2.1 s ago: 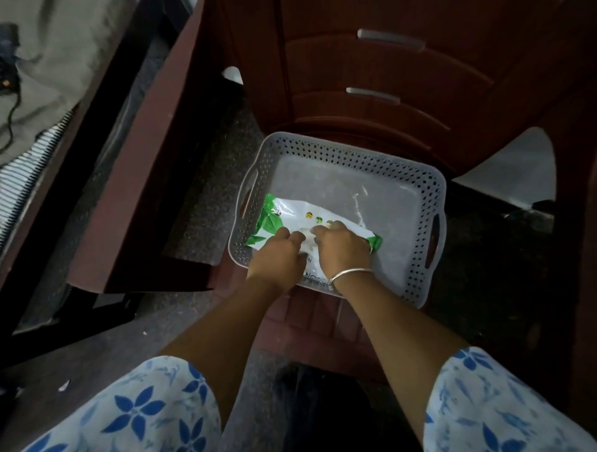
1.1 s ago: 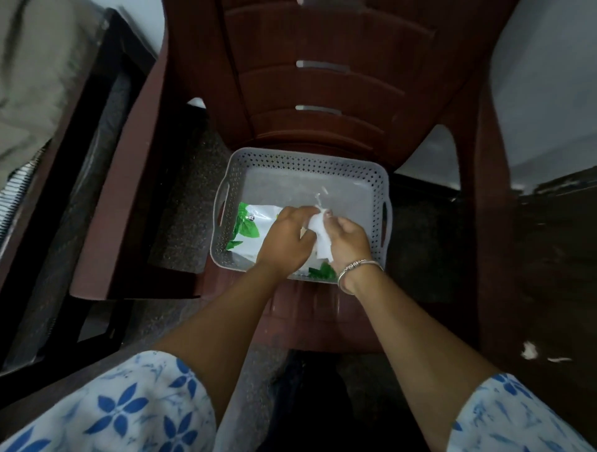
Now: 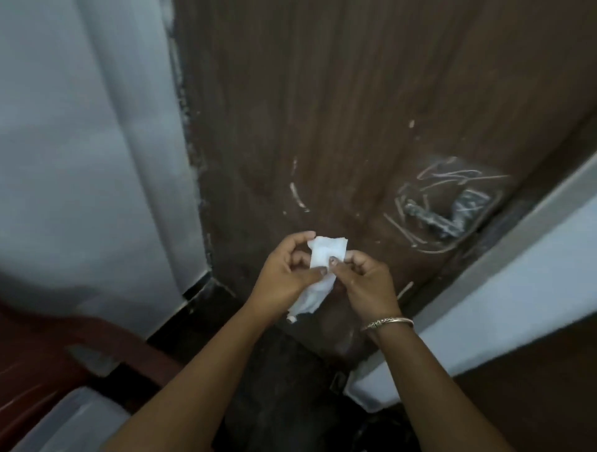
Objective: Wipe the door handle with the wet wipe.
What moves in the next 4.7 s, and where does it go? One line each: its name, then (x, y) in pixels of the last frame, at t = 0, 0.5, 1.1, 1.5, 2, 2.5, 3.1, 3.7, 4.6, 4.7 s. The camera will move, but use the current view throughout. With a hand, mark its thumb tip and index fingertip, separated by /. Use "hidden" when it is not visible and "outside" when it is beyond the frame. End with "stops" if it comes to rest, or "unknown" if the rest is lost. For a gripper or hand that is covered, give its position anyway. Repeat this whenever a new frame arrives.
white wet wipe: (319, 272) (397, 281) (408, 262) (433, 238) (458, 219) (459, 198) (463, 191) (462, 191) (485, 202) (485, 204)
left hand: (325, 271)/(318, 236) (398, 256)/(409, 256) (417, 247)/(429, 228) (430, 217)/(442, 217) (451, 213)/(461, 206) (448, 207)/(458, 191) (414, 195)/(420, 188) (415, 203)/(419, 197) (410, 205)/(416, 200) (410, 206)/(417, 200)
right hand: (330, 261)/(327, 266) (422, 263)/(420, 260) (420, 258)/(434, 240) (447, 232)/(450, 222) (461, 214)/(467, 199) (458, 200)/(478, 194) (467, 199)/(472, 192) (466, 194)/(467, 196) (489, 207)/(485, 195) (489, 208)/(486, 195)

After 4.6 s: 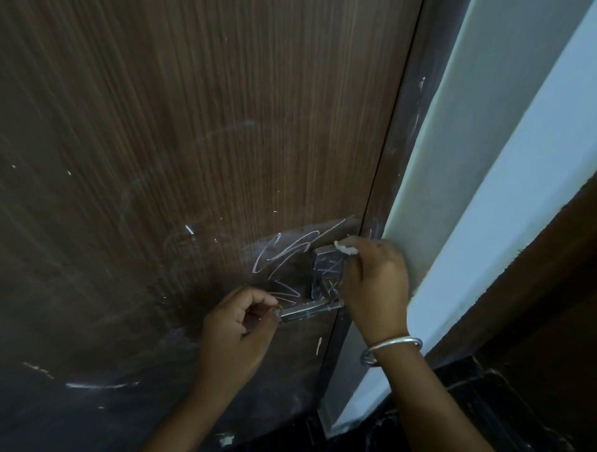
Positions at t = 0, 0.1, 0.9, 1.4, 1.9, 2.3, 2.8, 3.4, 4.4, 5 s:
white wet wipe: (346, 249) (348, 251) (351, 273) (350, 280) (339, 308) (311, 318) (303, 320) (298, 322) (309, 295) (309, 294)
left hand: (275, 311)/(280, 308) (276, 311)/(281, 308) (277, 311)/(284, 307) (279, 312)/(284, 307) (277, 315)/(283, 308) (273, 315)/(279, 310) (263, 312)/(271, 308) (302, 331)/(290, 314) (312, 315)/(311, 304) (284, 308)/(311, 304)
right hand: (354, 253)/(340, 240) (354, 253)/(341, 239) (349, 268)/(341, 259) (347, 280)/(338, 269) (336, 298)/(332, 289) (312, 311)/(314, 301) (302, 316)/(304, 309) (301, 323)/(302, 318) (348, 320)/(350, 310) (356, 316)/(355, 306)

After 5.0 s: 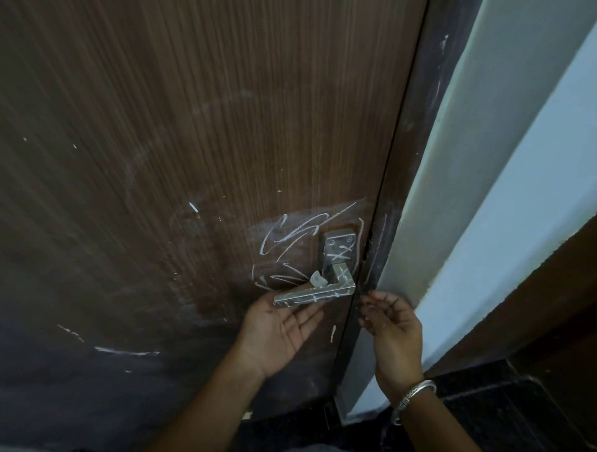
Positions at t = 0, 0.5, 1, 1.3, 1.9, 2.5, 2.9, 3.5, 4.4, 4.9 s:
white wet wipe: (318, 280) (322, 272) (331, 266) (330, 262) (327, 248) (330, 254) (353, 273) (321, 248) (329, 247) (349, 248)
left hand: (292, 292)/(319, 290) (293, 270)/(322, 279) (345, 280)/(315, 289) (324, 258)/(318, 277) (319, 246)/(320, 259) (322, 254)/(329, 253) (323, 270)/(339, 263) (287, 274)/(302, 269) (284, 281)/(299, 277) (283, 282)/(296, 277)
right hand: (368, 306)/(367, 296) (368, 308)/(368, 299) (367, 310)/(366, 303) (363, 309)/(363, 302) (363, 307)/(362, 301) (366, 288)/(368, 277) (354, 273)/(352, 259) (333, 251)/(331, 245) (337, 249)/(337, 251) (356, 250)/(354, 250)

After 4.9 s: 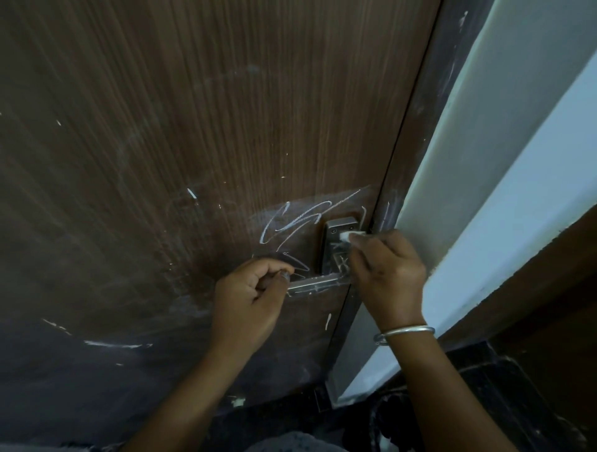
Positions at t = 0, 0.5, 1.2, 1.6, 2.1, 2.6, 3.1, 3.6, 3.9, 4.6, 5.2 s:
white wet wipe: (350, 237) (358, 238) (336, 247) (355, 245) (355, 257) (352, 258) (324, 273) (323, 276) (323, 273) (333, 279) (359, 307)
left hand: (284, 271)/(299, 265) (285, 272)/(299, 266) (290, 272)/(303, 270) (289, 275)/(303, 272) (287, 276)/(302, 273) (286, 276)/(301, 271) (286, 278)/(301, 273) (284, 278)/(297, 273) (285, 277)/(297, 274) (283, 281)/(296, 277) (275, 300)/(284, 289)
right hand: (358, 238)/(355, 238) (366, 243)/(361, 238) (347, 265)/(346, 265) (365, 253)/(361, 249) (358, 254)/(358, 244) (357, 265)/(357, 256) (315, 285)/(322, 271) (315, 285)/(321, 277) (317, 280)/(326, 270) (326, 281)/(334, 275) (350, 302)/(358, 297)

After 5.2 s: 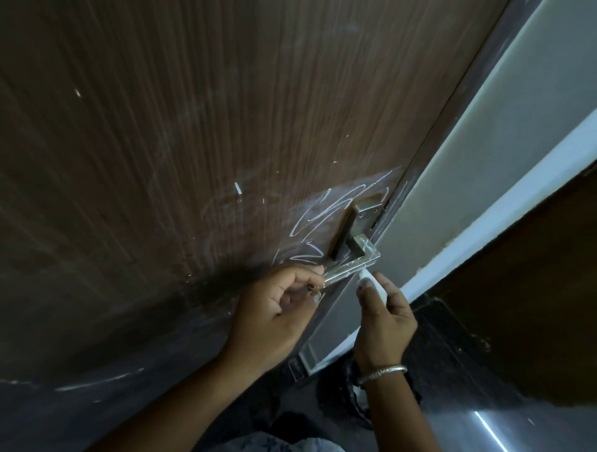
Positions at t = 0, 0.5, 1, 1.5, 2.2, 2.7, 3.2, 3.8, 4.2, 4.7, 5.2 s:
white wet wipe: (374, 285) (378, 262) (346, 260) (350, 261) (350, 262) (362, 271) (341, 270) (337, 268) (346, 259) (347, 275) (395, 235)
left hand: (316, 295)/(329, 283) (313, 279)/(325, 271) (306, 276)/(323, 269) (308, 277)/(323, 270) (307, 274)/(321, 273) (309, 272)/(324, 273) (310, 272)/(322, 273) (308, 271)/(320, 271) (307, 271)/(319, 272) (303, 268)/(316, 269) (311, 270)/(317, 272)
right hand: (364, 282)/(373, 276) (360, 250)/(368, 247) (339, 262)/(345, 250) (346, 265)/(345, 261) (344, 265)/(344, 253) (352, 265)/(349, 257) (336, 268)/(335, 276) (329, 271)/(328, 271) (339, 261)/(344, 249) (329, 278)/(332, 272) (379, 230)/(397, 218)

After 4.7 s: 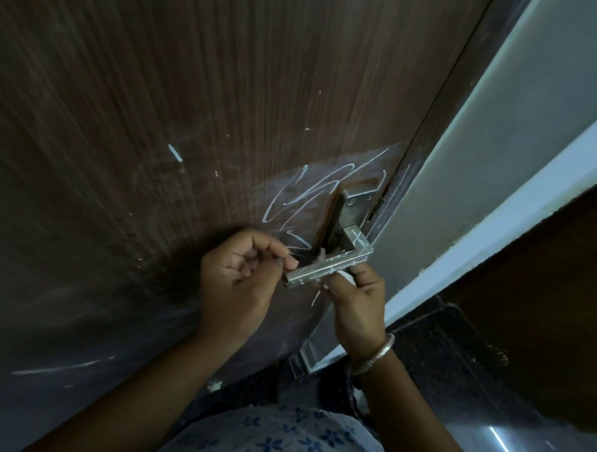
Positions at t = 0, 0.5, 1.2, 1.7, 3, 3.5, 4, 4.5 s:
white wet wipe: (337, 270) (391, 226) (364, 233) (370, 231) (396, 254) (382, 236) (387, 244) (382, 235)
left hand: (278, 258)/(291, 260) (285, 261)/(290, 263) (261, 270)/(275, 273) (258, 276)/(273, 276) (258, 286)/(272, 290) (251, 284)/(260, 286) (255, 280)/(265, 284) (255, 279)/(261, 283)
right hand: (318, 272)/(319, 266) (373, 219)/(394, 205) (352, 231)/(372, 222) (357, 228)/(368, 218) (392, 255)/(375, 249) (370, 236)/(362, 223) (371, 246)/(364, 232) (370, 235)/(364, 221)

